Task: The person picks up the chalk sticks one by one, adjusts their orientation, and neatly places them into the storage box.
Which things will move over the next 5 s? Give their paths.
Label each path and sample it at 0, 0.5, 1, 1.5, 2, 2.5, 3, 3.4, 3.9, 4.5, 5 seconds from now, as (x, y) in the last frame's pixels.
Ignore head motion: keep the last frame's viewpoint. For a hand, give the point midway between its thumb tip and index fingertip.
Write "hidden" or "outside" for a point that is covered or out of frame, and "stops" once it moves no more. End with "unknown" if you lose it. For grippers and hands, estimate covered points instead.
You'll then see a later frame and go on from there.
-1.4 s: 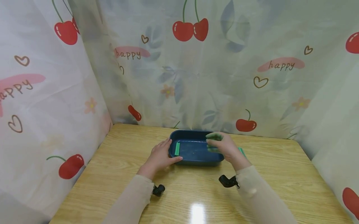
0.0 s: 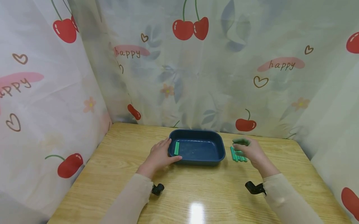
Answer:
green chalk stick: (245, 159) (245, 159) (245, 159) (245, 159) (245, 159) (246, 155) (248, 157) (250, 157) (250, 153) (248, 148) (246, 145)
right hand: (231, 141) (236, 142) (239, 143) (241, 146) (241, 148) (241, 149) (242, 151) (244, 150) (245, 145) (242, 141) (239, 138)

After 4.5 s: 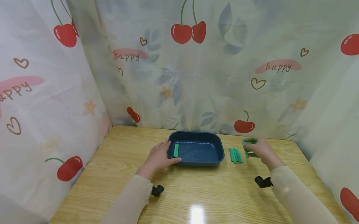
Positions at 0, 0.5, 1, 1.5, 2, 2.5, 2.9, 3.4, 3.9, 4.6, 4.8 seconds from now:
green chalk stick: (245, 149) (242, 146) (235, 141) (223, 136) (209, 135) (197, 135) (190, 138) (186, 143) (183, 147) (182, 150) (182, 150)
right hand: (241, 142) (238, 139) (231, 133) (220, 130) (207, 129) (196, 129) (190, 132) (185, 137) (183, 142) (182, 145) (182, 145)

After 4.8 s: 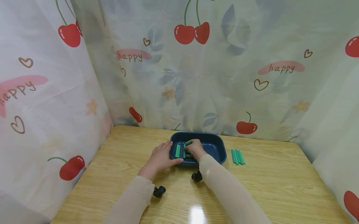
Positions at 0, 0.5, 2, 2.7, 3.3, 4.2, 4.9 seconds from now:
right hand: (184, 146) (188, 143) (198, 145) (209, 150) (220, 152) (235, 152) (241, 151)

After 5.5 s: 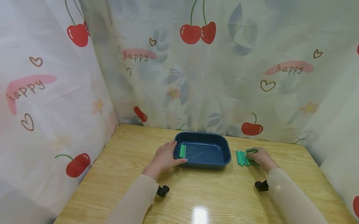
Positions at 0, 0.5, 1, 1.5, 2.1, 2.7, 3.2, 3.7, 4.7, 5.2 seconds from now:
green chalk stick: (247, 158) (248, 158) (249, 160) (252, 164) (252, 164) (252, 161) (249, 153) (240, 148) (220, 139) (206, 138)
right hand: (245, 151) (244, 151) (245, 154) (247, 156) (246, 156) (247, 153) (243, 146) (235, 139) (217, 132) (205, 132)

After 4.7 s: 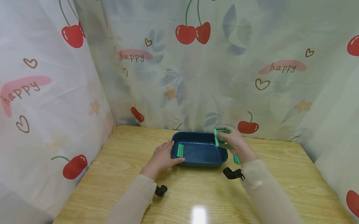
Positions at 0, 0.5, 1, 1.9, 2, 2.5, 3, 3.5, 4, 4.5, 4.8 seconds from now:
green chalk stick: (216, 138) (203, 137) (195, 141) (189, 148) (189, 148) (185, 151) stops
right hand: (214, 131) (202, 131) (194, 135) (188, 142) (188, 142) (187, 143) (187, 144) (189, 143) (195, 143) (201, 144) (206, 145)

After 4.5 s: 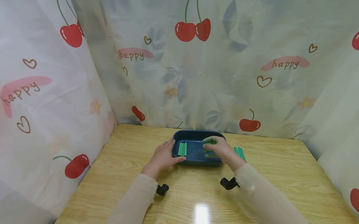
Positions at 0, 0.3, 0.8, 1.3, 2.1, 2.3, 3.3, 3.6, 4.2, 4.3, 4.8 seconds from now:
green chalk stick: (243, 154) (243, 154) (243, 154) (243, 154) (243, 154) (243, 154) (243, 155) (244, 156) (247, 158) (249, 159) (247, 157)
right hand: (202, 142) (207, 144) (215, 145) (228, 144) (239, 145) (239, 146) (241, 148) (241, 150) (244, 153) (244, 152) (242, 147)

